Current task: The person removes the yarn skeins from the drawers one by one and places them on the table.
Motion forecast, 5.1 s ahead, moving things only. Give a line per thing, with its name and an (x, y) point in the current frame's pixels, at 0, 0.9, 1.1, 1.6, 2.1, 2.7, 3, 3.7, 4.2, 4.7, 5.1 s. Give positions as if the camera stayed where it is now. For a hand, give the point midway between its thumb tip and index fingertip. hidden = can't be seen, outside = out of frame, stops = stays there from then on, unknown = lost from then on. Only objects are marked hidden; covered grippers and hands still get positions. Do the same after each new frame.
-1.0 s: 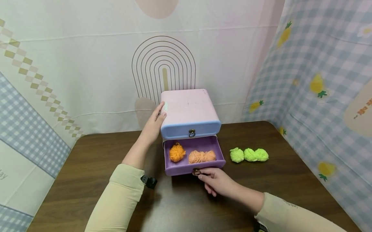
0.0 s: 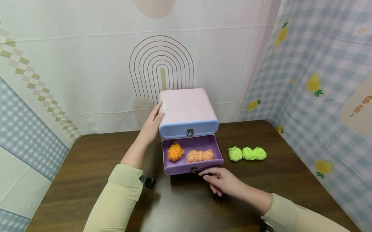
peach yarn skein: (200, 156) (200, 156) (200, 156) (200, 156) (200, 156) (199, 157) (199, 157) (200, 150) (214, 146) (234, 148) (242, 160)
right hand: (202, 176) (209, 157) (207, 152) (206, 150) (206, 155) (207, 158) (207, 158) (207, 151) (222, 146) (239, 151) (246, 160)

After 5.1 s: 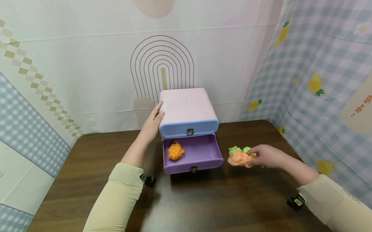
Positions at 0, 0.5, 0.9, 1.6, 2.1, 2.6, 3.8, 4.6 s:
peach yarn skein: (241, 159) (244, 167) stops
right hand: (246, 160) (250, 167) (249, 164) (247, 156) (241, 146) (226, 144) (180, 151) (175, 153)

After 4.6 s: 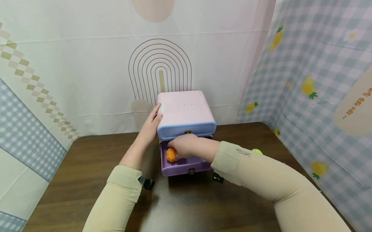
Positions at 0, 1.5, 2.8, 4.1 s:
orange yarn ball: (172, 155) (173, 153) (214, 143) (263, 165)
right hand: (173, 155) (173, 153) (215, 144) (263, 164)

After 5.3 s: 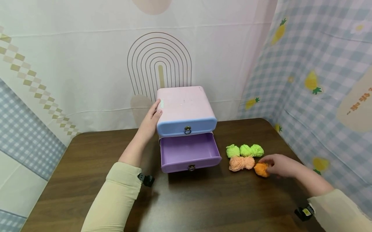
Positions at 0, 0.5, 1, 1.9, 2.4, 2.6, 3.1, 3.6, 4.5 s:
right hand: (263, 167) (263, 166) (262, 161) (251, 163) (227, 171) (216, 173) (198, 175) (194, 174) (190, 164)

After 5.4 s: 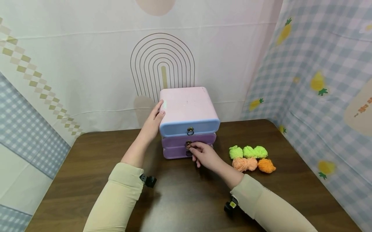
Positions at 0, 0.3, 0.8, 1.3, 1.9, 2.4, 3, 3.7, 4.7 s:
purple bottom drawer: (187, 153) (187, 153) (187, 153) (187, 153) (187, 153) (187, 153) (188, 153) (189, 157) (191, 165)
right hand: (190, 148) (191, 151) (196, 154) (196, 155) (193, 157) (190, 158) (191, 156) (192, 163) (195, 178)

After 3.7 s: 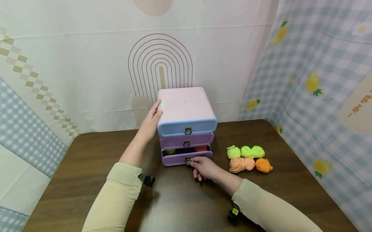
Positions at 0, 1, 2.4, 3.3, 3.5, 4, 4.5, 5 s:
purple bottom drawer: (187, 157) (189, 165) (189, 171) stops
small lime-green yarn ball: (170, 151) (170, 151) (170, 151) (170, 151) (170, 151) (170, 151) (169, 167) (169, 166)
right hand: (190, 163) (193, 178) (196, 189) (194, 175) (191, 171) (182, 164) (174, 163) (172, 165)

